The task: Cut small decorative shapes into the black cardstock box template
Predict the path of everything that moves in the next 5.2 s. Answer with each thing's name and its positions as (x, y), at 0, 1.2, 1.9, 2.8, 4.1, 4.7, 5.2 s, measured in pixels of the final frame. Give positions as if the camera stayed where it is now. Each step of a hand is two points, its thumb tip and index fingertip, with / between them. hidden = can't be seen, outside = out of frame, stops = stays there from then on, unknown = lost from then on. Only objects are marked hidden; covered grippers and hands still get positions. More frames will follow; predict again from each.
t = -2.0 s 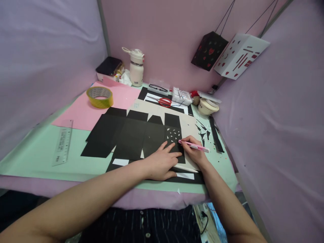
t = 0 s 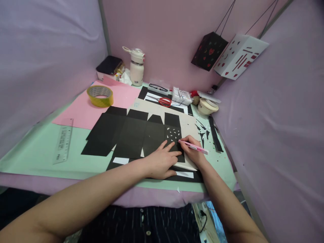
pink craft knife: (193, 146) (194, 146) (193, 146) (192, 148) (198, 136) (194, 138) (193, 138)
right hand: (181, 142)/(182, 143) (182, 142)/(182, 143) (181, 142)/(181, 144) (180, 143)/(181, 144) (187, 137)/(186, 138) (185, 140)/(186, 141) (185, 140)/(186, 140)

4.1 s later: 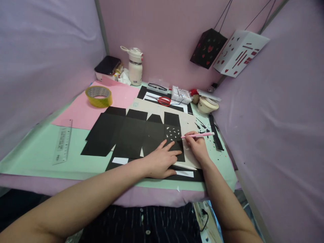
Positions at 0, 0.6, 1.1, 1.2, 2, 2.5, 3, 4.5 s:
pink craft knife: (197, 135) (194, 137) (193, 137) (193, 135) (191, 132) stops

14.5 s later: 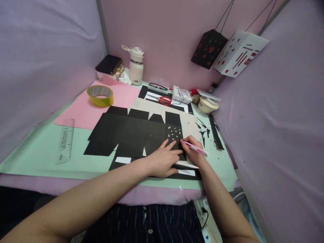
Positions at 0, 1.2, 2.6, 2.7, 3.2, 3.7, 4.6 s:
pink craft knife: (194, 148) (201, 142) (196, 142) stops

